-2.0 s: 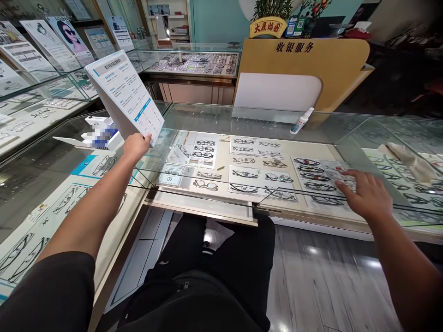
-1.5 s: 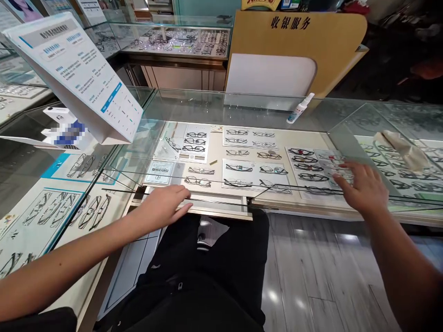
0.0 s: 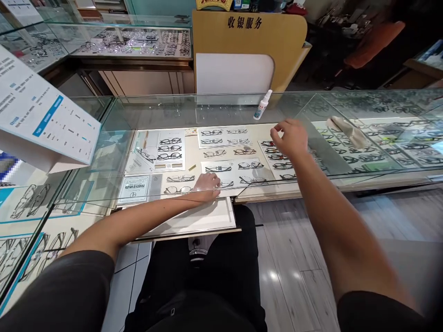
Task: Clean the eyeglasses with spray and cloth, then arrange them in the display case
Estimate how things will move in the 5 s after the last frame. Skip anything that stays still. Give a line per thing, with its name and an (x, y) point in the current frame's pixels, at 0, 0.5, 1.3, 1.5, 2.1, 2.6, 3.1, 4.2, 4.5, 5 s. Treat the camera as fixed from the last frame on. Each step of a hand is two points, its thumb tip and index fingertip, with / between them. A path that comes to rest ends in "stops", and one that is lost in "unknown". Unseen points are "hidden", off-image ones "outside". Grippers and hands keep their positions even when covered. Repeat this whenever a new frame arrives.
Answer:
two dark slim eyeglasses with tags: (220, 176) (224, 175) (224, 183) (225, 190) (235, 216) (229, 166) (222, 160) (218, 163) stops
left hand: (218, 190)/(217, 189) (223, 184)/(219, 180) (221, 182)/(221, 184) (219, 192)/(218, 194) (229, 222)/(227, 225) (227, 171)/(223, 176) (221, 164)/(218, 167) (229, 200)/(221, 204) (225, 167)/(226, 162) (214, 152)/(214, 152)
right hand: (272, 132)/(271, 135) (281, 128)/(278, 132) (281, 131)/(279, 134) (280, 131)/(279, 134) (276, 132)/(275, 135) stops

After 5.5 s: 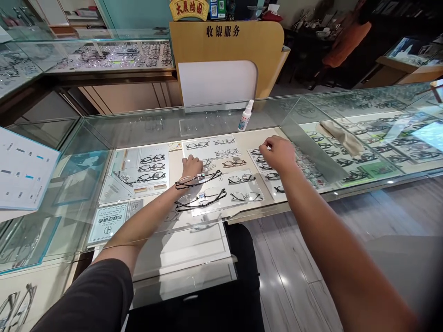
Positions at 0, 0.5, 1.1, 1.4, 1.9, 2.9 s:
two thin light metal eyeglasses: (202, 166) (206, 192) (220, 287) (224, 226) (196, 127) (194, 157)

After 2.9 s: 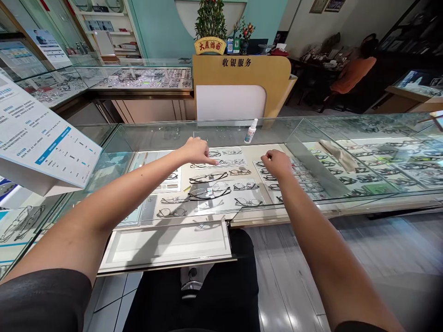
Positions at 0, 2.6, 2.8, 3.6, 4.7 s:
dark thin-rimmed eyeglasses: hidden hidden hidden (211, 157) (210, 146)

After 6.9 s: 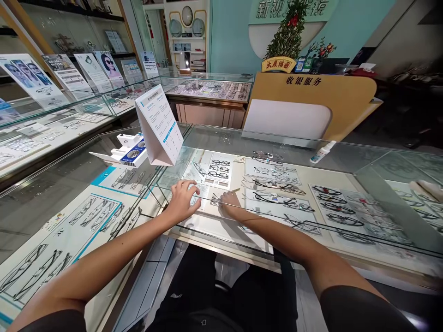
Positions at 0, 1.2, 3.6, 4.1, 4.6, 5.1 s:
two brownish wire eyeglasses: (219, 200) (215, 177) (226, 179) stops
two black thick-rimmed eyeglasses: (219, 172) hidden hidden hidden hidden (205, 222)
left hand: (198, 199)/(198, 195) (190, 185)/(191, 190) (195, 191)/(194, 184) stops
right hand: (223, 203)/(222, 201) (226, 183)/(225, 181) unknown

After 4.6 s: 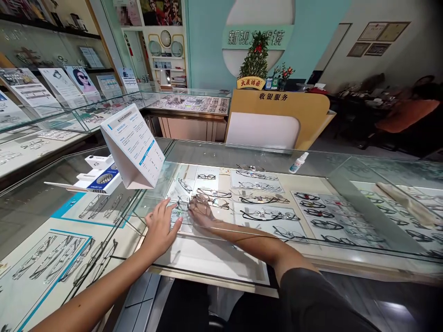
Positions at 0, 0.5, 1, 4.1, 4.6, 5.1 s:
two black thick-rimmed eyeglasses: hidden (192, 256) (206, 176) (215, 178) stops
black-framed eyeglasses: (206, 176) (206, 176) hidden (189, 199) (192, 246) (212, 161)
left hand: (179, 216)/(178, 206) (179, 215)/(178, 206) (179, 215)/(178, 205) (175, 217)/(178, 207) (171, 215)/(170, 220) (177, 217)/(174, 223)

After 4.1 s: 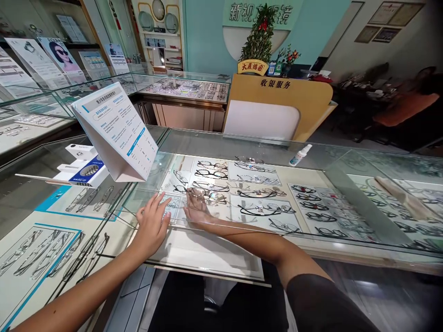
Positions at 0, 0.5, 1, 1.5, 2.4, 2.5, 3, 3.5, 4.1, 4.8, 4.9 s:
black-framed eyeglasses: (184, 192) (187, 244) (209, 152) (210, 154) stops
thin silver-gray eyeglasses: (180, 178) (180, 178) (180, 178) (180, 178) (180, 178) (180, 178) (177, 174) (176, 173) (179, 220) (204, 153) (206, 150)
left hand: (168, 212)/(172, 201) (164, 210)/(163, 215) (170, 212)/(167, 218) (169, 216)/(168, 221) (171, 212)/(167, 222) (172, 212)/(167, 222) (174, 211)/(169, 223) (172, 210)/(169, 222) (168, 208)/(169, 216) stops
right hand: (184, 212)/(185, 197) (192, 267)/(188, 256) (207, 153)/(212, 165) (203, 155)/(211, 164) (182, 222)/(184, 223) (178, 213)/(178, 213) (176, 183)/(177, 180) (175, 180)/(176, 179) (178, 232)/(176, 225) (210, 150)/(215, 159) (211, 145)/(215, 154)

